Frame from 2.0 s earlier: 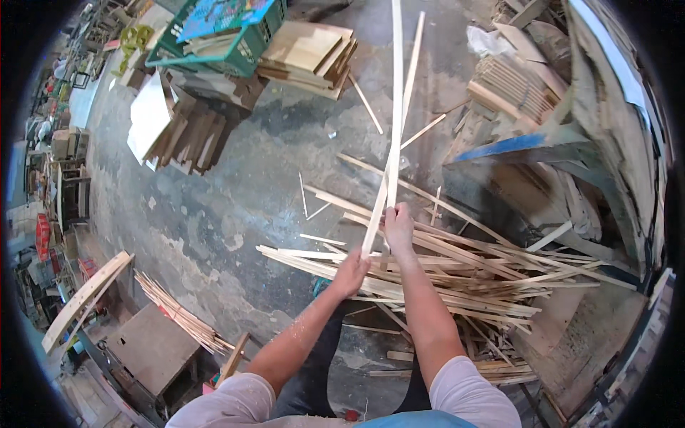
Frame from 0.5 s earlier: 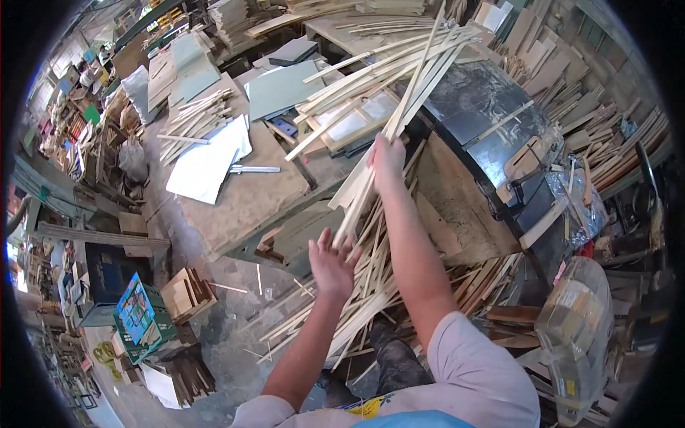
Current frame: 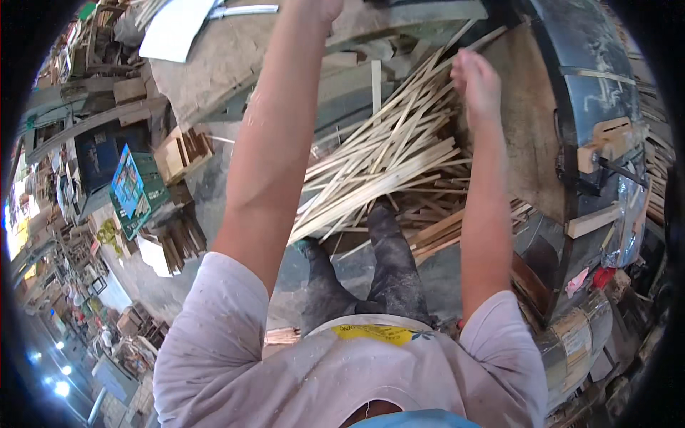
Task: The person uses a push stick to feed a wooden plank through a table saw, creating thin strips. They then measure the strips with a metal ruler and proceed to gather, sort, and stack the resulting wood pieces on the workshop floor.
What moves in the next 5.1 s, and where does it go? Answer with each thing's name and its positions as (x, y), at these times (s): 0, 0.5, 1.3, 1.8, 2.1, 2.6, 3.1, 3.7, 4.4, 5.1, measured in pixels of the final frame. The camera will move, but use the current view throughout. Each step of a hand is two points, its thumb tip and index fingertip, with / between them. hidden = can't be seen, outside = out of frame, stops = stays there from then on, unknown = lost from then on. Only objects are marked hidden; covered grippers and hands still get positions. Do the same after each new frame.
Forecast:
bundle of thin wooden strips: (380, 186) (378, 191) (382, 210) (325, 248) (293, 290) (312, 356) (331, 357) (306, 345) (408, 236) (484, 5)
left hand: outside (324, 241)/(323, 244) (326, 239)/(320, 229) (283, 271)/(290, 277) (266, 290)/(265, 283) (247, 277)/(249, 268) (261, 273)/(260, 262) (275, 299)/(280, 290) (255, 295)/(244, 270) (421, 44)/(424, 21)
right hand: (464, 58)/(456, 64) (377, 189)/(393, 200) (371, 207)/(374, 204) (339, 223)/(334, 208) (304, 244)/(305, 230) (346, 278)/(342, 273) (355, 292)/(354, 291) (350, 257)/(336, 246) (506, 97)/(494, 96) outside

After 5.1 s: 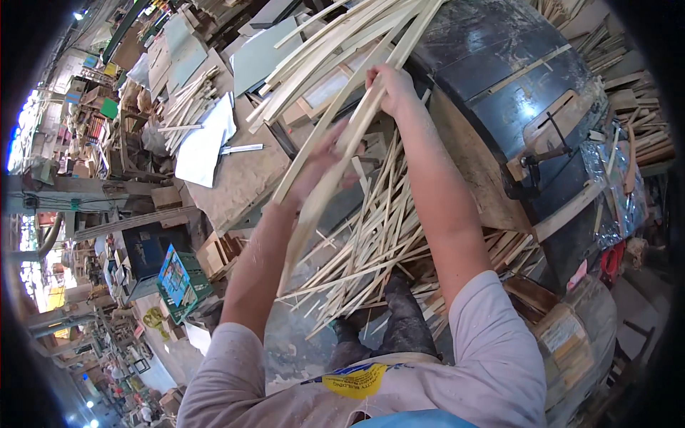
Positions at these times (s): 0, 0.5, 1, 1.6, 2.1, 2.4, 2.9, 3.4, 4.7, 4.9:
bundle of thin wooden strips: (366, 107) (367, 94) (368, 81) (356, 98) hidden hidden hidden hidden hidden hidden
bundle of tan wooden strips: hidden hidden hidden hidden hidden (391, 163) (420, 187) (452, 185) hidden hidden
left hand: (341, 156)/(346, 133) (331, 193)/(321, 177) (331, 144)/(321, 137) (337, 146)/(325, 142) (380, 70)/(362, 52) (371, 227)/(369, 224) (379, 238)/(368, 219) (383, 258)/(373, 231) (363, 307)/(362, 304) (354, 317)/(352, 315)
right hand: (374, 61)/(372, 62) (378, 69)/(376, 72) (405, 255)/(402, 258) (317, 199)/(314, 187) (382, 252)/(384, 253) (376, 174)/(394, 167) (389, 200)/(387, 204) (390, 219)/(389, 217) (385, 207)/(409, 212) (382, 201)/(397, 202)

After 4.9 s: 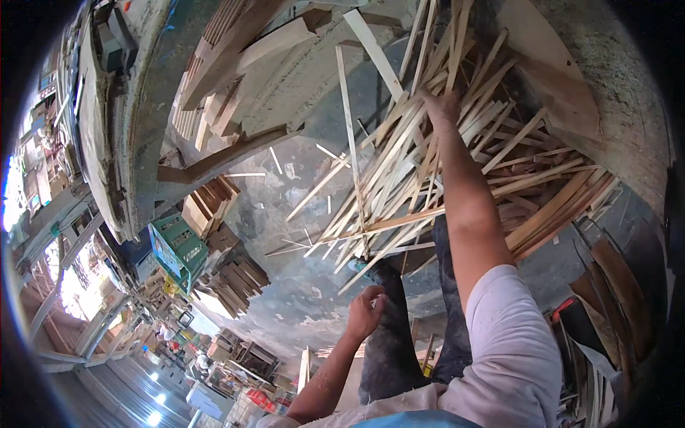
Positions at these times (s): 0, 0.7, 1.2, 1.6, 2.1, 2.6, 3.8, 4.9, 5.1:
bundle of tan wooden strips: (452, 77) (565, 138) hidden hidden hidden hidden hidden hidden hidden
left hand: (384, 297)/(380, 289) (376, 267)/(363, 243) (363, 411)/(285, 372) outside/(282, 420) (161, 323)/(136, 294) unknown
right hand: (418, 91)/(443, 91) (472, 169)/(463, 148) unknown

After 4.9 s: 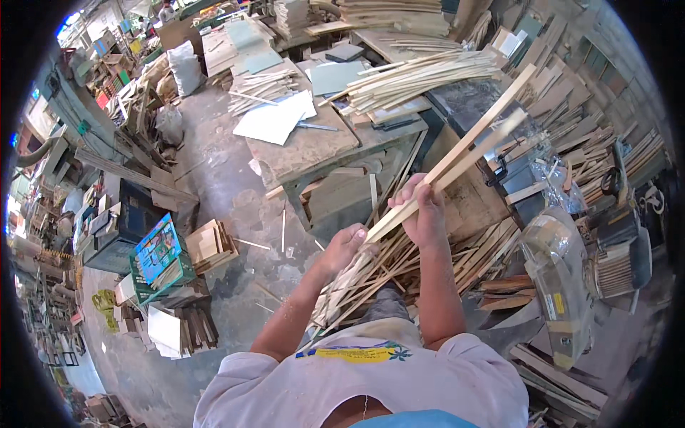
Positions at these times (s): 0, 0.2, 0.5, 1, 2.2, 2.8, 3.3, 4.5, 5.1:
bundle of thin wooden strips: (444, 173) (435, 177) (402, 219) (395, 191) hidden hidden hidden hidden hidden
bundle of long wooden strips: hidden hidden hidden hidden (312, 334) (289, 344) (305, 338) (317, 265) (337, 275)
left hand: (367, 232)/(367, 239) (353, 265)/(350, 260) (307, 319)/(299, 313) (348, 267)/(337, 250) (340, 367)/(335, 368) (337, 368)/(331, 368) (340, 367)/(335, 369) (319, 304)/(315, 302) (324, 320)/(323, 320)
right hand: (427, 183)/(411, 180) (437, 164)/(424, 176) (442, 173)/(433, 184) (367, 213)/(366, 214) (353, 320)/(352, 315) (316, 339)/(314, 335) (325, 332)/(329, 332) (325, 282)/(321, 287) (352, 273)/(356, 278)

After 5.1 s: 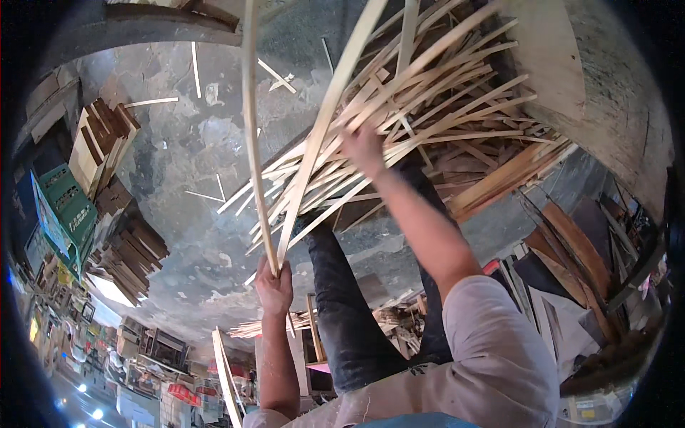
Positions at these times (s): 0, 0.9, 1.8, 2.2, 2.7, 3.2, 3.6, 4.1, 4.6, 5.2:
bundle of long wooden strips: (305, 144) (338, 130) hidden hidden hidden hidden hidden hidden hidden hidden
bundle of thin wooden strips: hidden hidden hidden hidden hidden hidden hidden (396, 139) (393, 136) (405, 111)
left hand: (285, 266)/(283, 264) (311, 260)/(302, 262) (268, 410)/(233, 381) outside outside unknown
right hand: (339, 132)/(347, 138) (414, 79)/(426, 93) unknown

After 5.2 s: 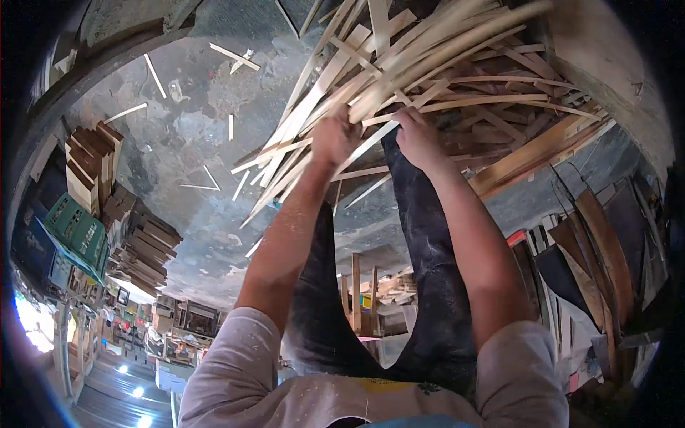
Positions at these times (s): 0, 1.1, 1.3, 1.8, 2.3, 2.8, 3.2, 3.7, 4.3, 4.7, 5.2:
bundle of thin wooden strips: (401, 70) (316, 42) (258, 67) (226, 94) (225, 132) (241, 220) hidden hidden hidden hidden hidden
flat wooden slat: hidden outside outside (414, 132) outside hidden hidden hidden hidden hidden hidden
bundle of wide wooden slats: hidden hidden hidden hidden hidden hidden hidden hidden (344, 125) (335, 103) (367, 89)
left hand: (358, 126)/(349, 118) (278, 180)/(269, 176) (262, 208)/(258, 204) (251, 247)/(246, 239) (249, 298)/(240, 289) (254, 342)/(245, 334) outside/(189, 420) unknown
right hand: (400, 129)/(395, 116) (369, 9)/outside (382, 24)/(396, 28) (472, 30)/(451, 17) (463, 200)/(425, 138) unknown

